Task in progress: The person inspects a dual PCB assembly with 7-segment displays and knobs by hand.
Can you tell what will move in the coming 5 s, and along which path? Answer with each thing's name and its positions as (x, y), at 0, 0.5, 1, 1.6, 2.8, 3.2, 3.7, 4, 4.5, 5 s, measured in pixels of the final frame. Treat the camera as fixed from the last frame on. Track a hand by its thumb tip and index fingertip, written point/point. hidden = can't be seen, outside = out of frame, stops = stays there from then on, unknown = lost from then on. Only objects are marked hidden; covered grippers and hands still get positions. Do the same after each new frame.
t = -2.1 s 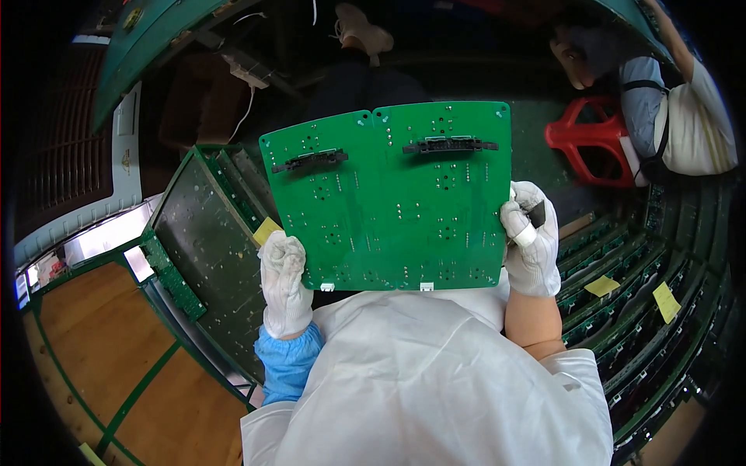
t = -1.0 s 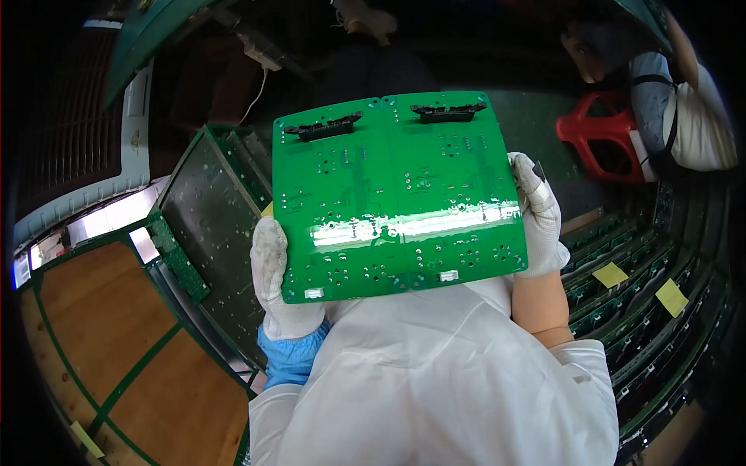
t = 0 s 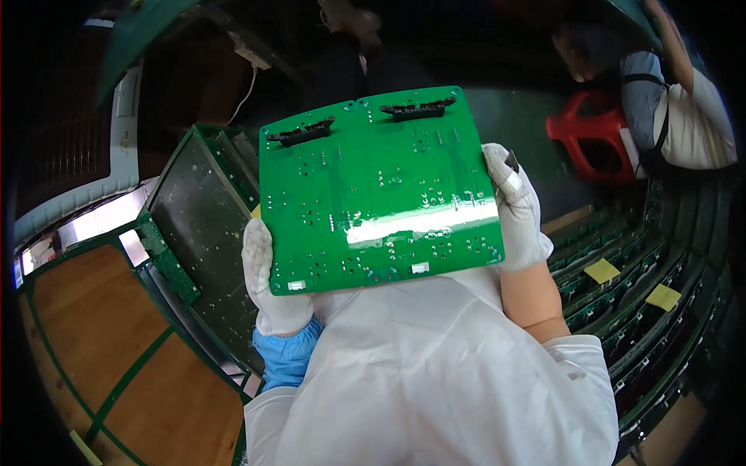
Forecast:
green dual circuit board with displays and knobs: (375, 186) (382, 181) (384, 177) (389, 175) (401, 173) (415, 171) (418, 171) (417, 169) (421, 164) (418, 173)
small metal blade: (512, 161) (504, 155) (504, 150) (510, 149) (521, 147) hidden hidden hidden hidden hidden
left hand: (266, 236)/(274, 214) (281, 229)/(282, 202) (264, 224)/(276, 194) (273, 226)/(285, 198) (325, 236)/(301, 197) (335, 244)/(314, 196) (336, 243)/(318, 200) (336, 239)/(321, 195) (343, 236)/(329, 191) (339, 243)/(312, 207)
right hand: (498, 152)/(478, 155) (489, 148)/(472, 153) (488, 143)/(476, 150) (493, 142)/(482, 145) (507, 147)/(497, 137) (506, 151)/(500, 132) (505, 154)/(500, 132) (511, 148)/(500, 131) (522, 144)/(509, 134) (517, 145)/(508, 137)

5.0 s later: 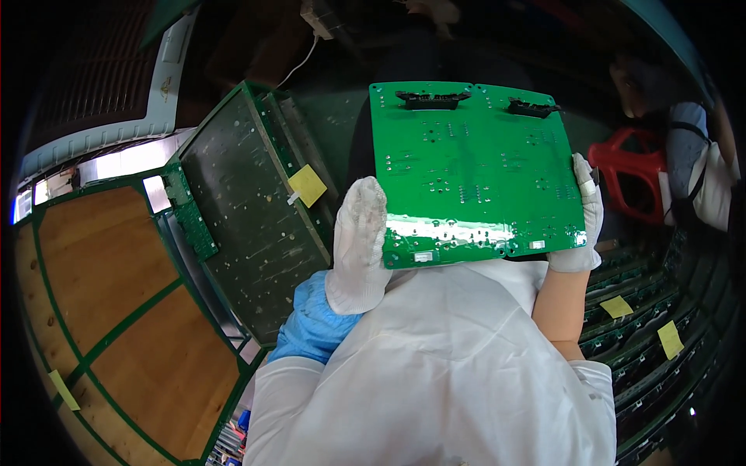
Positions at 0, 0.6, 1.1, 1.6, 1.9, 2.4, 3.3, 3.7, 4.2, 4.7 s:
green dual circuit board with displays and knobs: (490, 172) (487, 171) (495, 167) (490, 199) (500, 196) (495, 190) (439, 145) (435, 188) (447, 196) (458, 191)
small metal blade: hidden (601, 184) (603, 183) (606, 210) (608, 207) (605, 199) (562, 246) (601, 221) (600, 207) (600, 204)
left hand: (396, 225)/(384, 182) (390, 211)/(394, 200) (382, 226)/(394, 203) (367, 274)/(375, 258) (376, 273)/(380, 263) (363, 241)/(387, 233) (369, 191)/(379, 166) (364, 224)/(361, 190) (349, 235)/(345, 201) (367, 246)/(375, 201)
right hand: (579, 167)/(572, 157) (588, 168)/(575, 163) (591, 167)/(578, 161) (591, 197)/(580, 186) (591, 194)/(583, 183) (589, 188)/(581, 179) (600, 181)/(565, 196) (576, 204)/(559, 193) (574, 194)/(567, 184) (573, 191)/(569, 181)

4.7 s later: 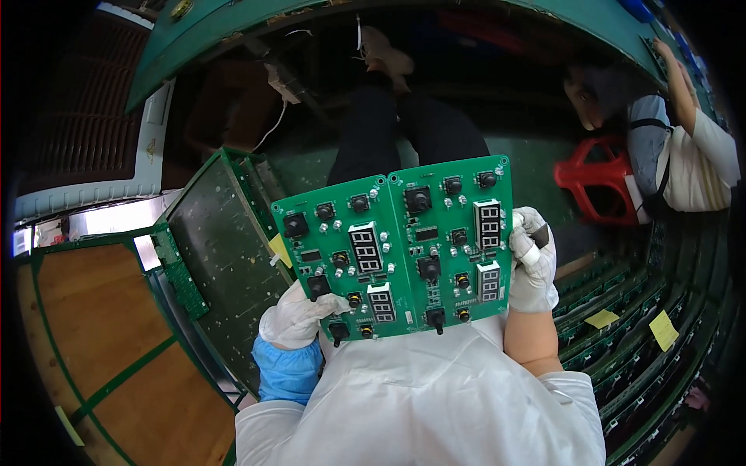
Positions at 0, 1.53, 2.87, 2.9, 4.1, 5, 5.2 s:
green dual circuit board with displays and knobs: (402, 250) (400, 257) (375, 259) (376, 258) (372, 255) (390, 257) (390, 251)
small metal blade: (540, 236) (523, 218) (518, 242) (517, 243) (521, 246) (512, 219) (508, 212)
left hand: (331, 304)/(336, 264) (325, 293)/(336, 248) (297, 303)/(314, 248) (297, 301)/(313, 247) (286, 275)/(305, 246) (294, 300)/(315, 247) (287, 281)/(302, 263)
right hand: (511, 231)/(508, 222) (503, 213)/(496, 211) (489, 241)/(485, 232) (489, 241)/(485, 233) (493, 247)/(486, 240) (491, 216)/(483, 217) (490, 209)/(482, 210)

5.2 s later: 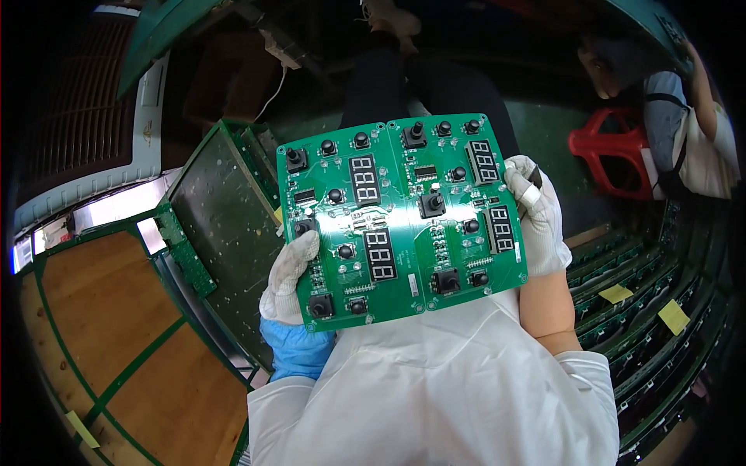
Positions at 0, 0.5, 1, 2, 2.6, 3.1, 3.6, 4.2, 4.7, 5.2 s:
green dual circuit board with displays and knobs: (407, 218) (409, 213) (412, 212) (395, 219) (401, 216) (400, 216) (398, 213) (396, 214) (399, 210) (386, 205)
small metal blade: (535, 177) (535, 177) (544, 182) (546, 203) (529, 179) (525, 178) (526, 178) (528, 181) (533, 178) (533, 166)
left hand: (292, 255)/(308, 234) (292, 249)/(311, 222) (315, 242)/(327, 216) (259, 249)/(261, 228) (289, 251)/(294, 238) (292, 247)/(295, 232) (290, 242)/(293, 229) (291, 240)/(291, 231) (294, 232)/(296, 219) (280, 235)/(282, 214)
right hand: (515, 173)/(506, 173) (513, 171)/(504, 172) (521, 172)/(514, 174) (522, 193)/(513, 194) (507, 173)/(499, 173) (503, 172)/(494, 175) (505, 169)/(495, 172) (504, 172)/(496, 176) (510, 167)/(500, 172) (512, 159)/(502, 160)

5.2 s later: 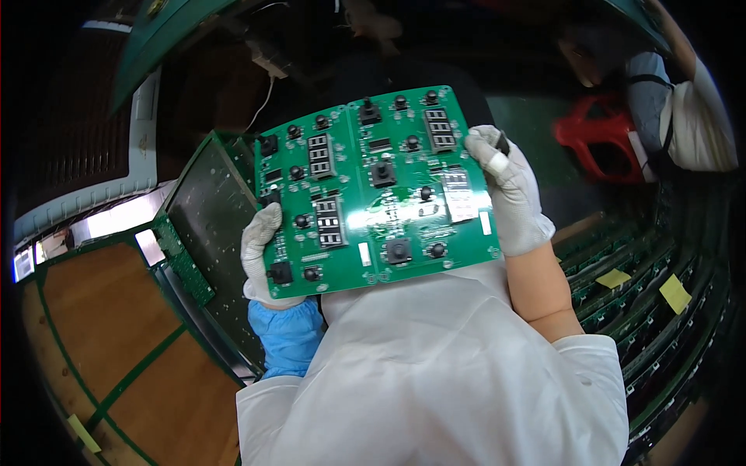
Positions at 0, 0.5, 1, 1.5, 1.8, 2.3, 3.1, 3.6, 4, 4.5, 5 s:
green dual circuit board with displays and knobs: (362, 190) (400, 176) (396, 173) (407, 180) (409, 174) (405, 176) (413, 173) (411, 182) (413, 181) (409, 184) (410, 190)
small metal blade: (502, 143) (516, 132) (505, 130) (511, 139) (515, 140) (517, 141) (531, 143) (525, 155) (527, 153) (528, 156) (539, 163)
left hand: (268, 226)/(269, 206) (288, 209)/(301, 182) (283, 194)/(302, 174) (297, 197)/(326, 170) (303, 203)/(329, 181) (290, 211)/(330, 181) (259, 208)/(345, 162) (264, 217)/(345, 170) (264, 217)/(347, 169) (261, 220)/(343, 172) (257, 227)/(341, 177)
right hand: (480, 137)/(472, 141) (498, 133)/(490, 127) (492, 130)/(482, 126) (493, 135)/(488, 134) (496, 135)/(491, 132) (498, 135)/(491, 131) (510, 134)/(499, 127) (504, 142)/(496, 139) (505, 142)/(498, 137) (506, 143)/(498, 138) (515, 149)/(508, 142)

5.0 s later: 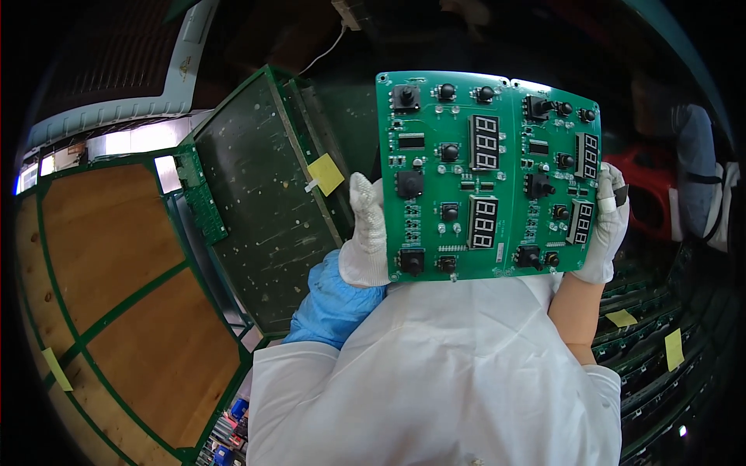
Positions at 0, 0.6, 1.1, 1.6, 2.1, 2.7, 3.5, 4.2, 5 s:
green dual circuit board with displays and knobs: (514, 181) (522, 184) (537, 193) (539, 195) (539, 198) (532, 124) (577, 93) (565, 67) (591, 73)
small metal blade: (620, 195) (624, 197) (629, 206) (633, 207) (660, 236) (595, 234) hidden hidden hidden
left hand: (348, 171)/(445, 144) (354, 181)/(458, 156) (390, 208)/(467, 163) (431, 222)/(459, 198) (428, 245)/(436, 223) (446, 200)/(449, 189) (581, 145)/(567, 108) (515, 141)/(518, 116) (557, 189)/(559, 183)
right hand: (605, 174)/(597, 165) (610, 176)/(601, 166) (618, 183)/(606, 174) (623, 185)/(611, 180) (653, 203)/(643, 189) (574, 203)/(590, 197) (618, 152)/(618, 147) (619, 123)/(624, 122) (652, 125)/(659, 125)

